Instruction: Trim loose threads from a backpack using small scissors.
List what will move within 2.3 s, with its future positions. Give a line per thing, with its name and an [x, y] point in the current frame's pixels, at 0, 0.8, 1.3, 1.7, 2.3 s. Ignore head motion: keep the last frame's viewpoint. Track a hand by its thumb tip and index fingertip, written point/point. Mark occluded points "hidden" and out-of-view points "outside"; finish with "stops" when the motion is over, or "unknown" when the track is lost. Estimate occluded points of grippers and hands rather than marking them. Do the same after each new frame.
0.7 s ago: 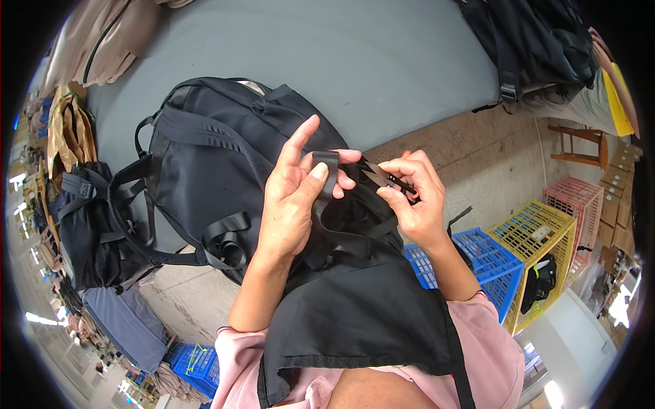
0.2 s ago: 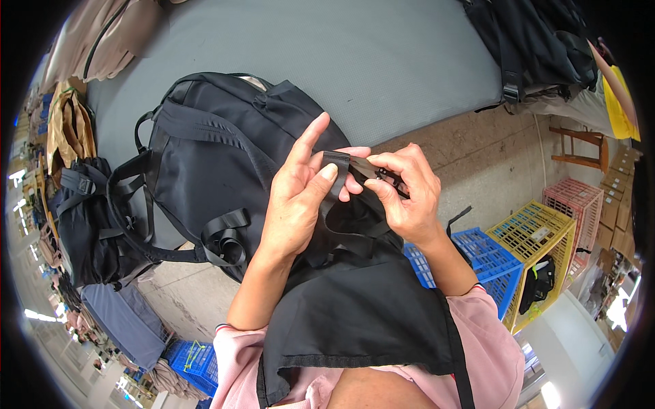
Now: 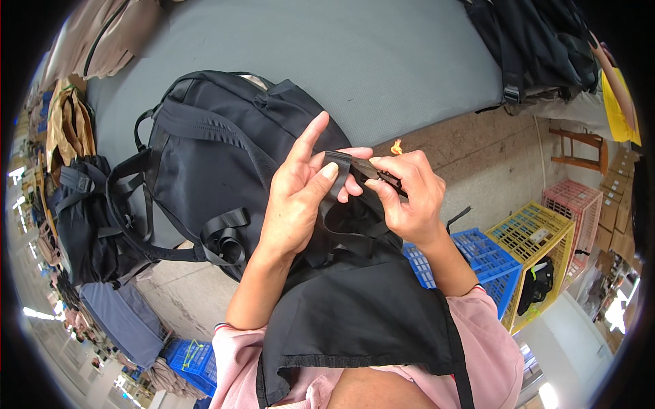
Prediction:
black backpack with webbing straps: [241, 173] [240, 173] [228, 178] [214, 198] [235, 177]
small black thread snips: [380, 175] [380, 178] [446, 148] [347, 225] [386, 132]
left hand: [335, 162]/[323, 115] [341, 162]/[325, 120] [394, 219]/[404, 200] [146, 247]/[127, 254] [175, 246]/[167, 238]
right hand: [369, 177]/[378, 160] [373, 181]/[379, 163] [427, 136]/[438, 115] [318, 220]/[303, 191] [355, 144]/[346, 116]

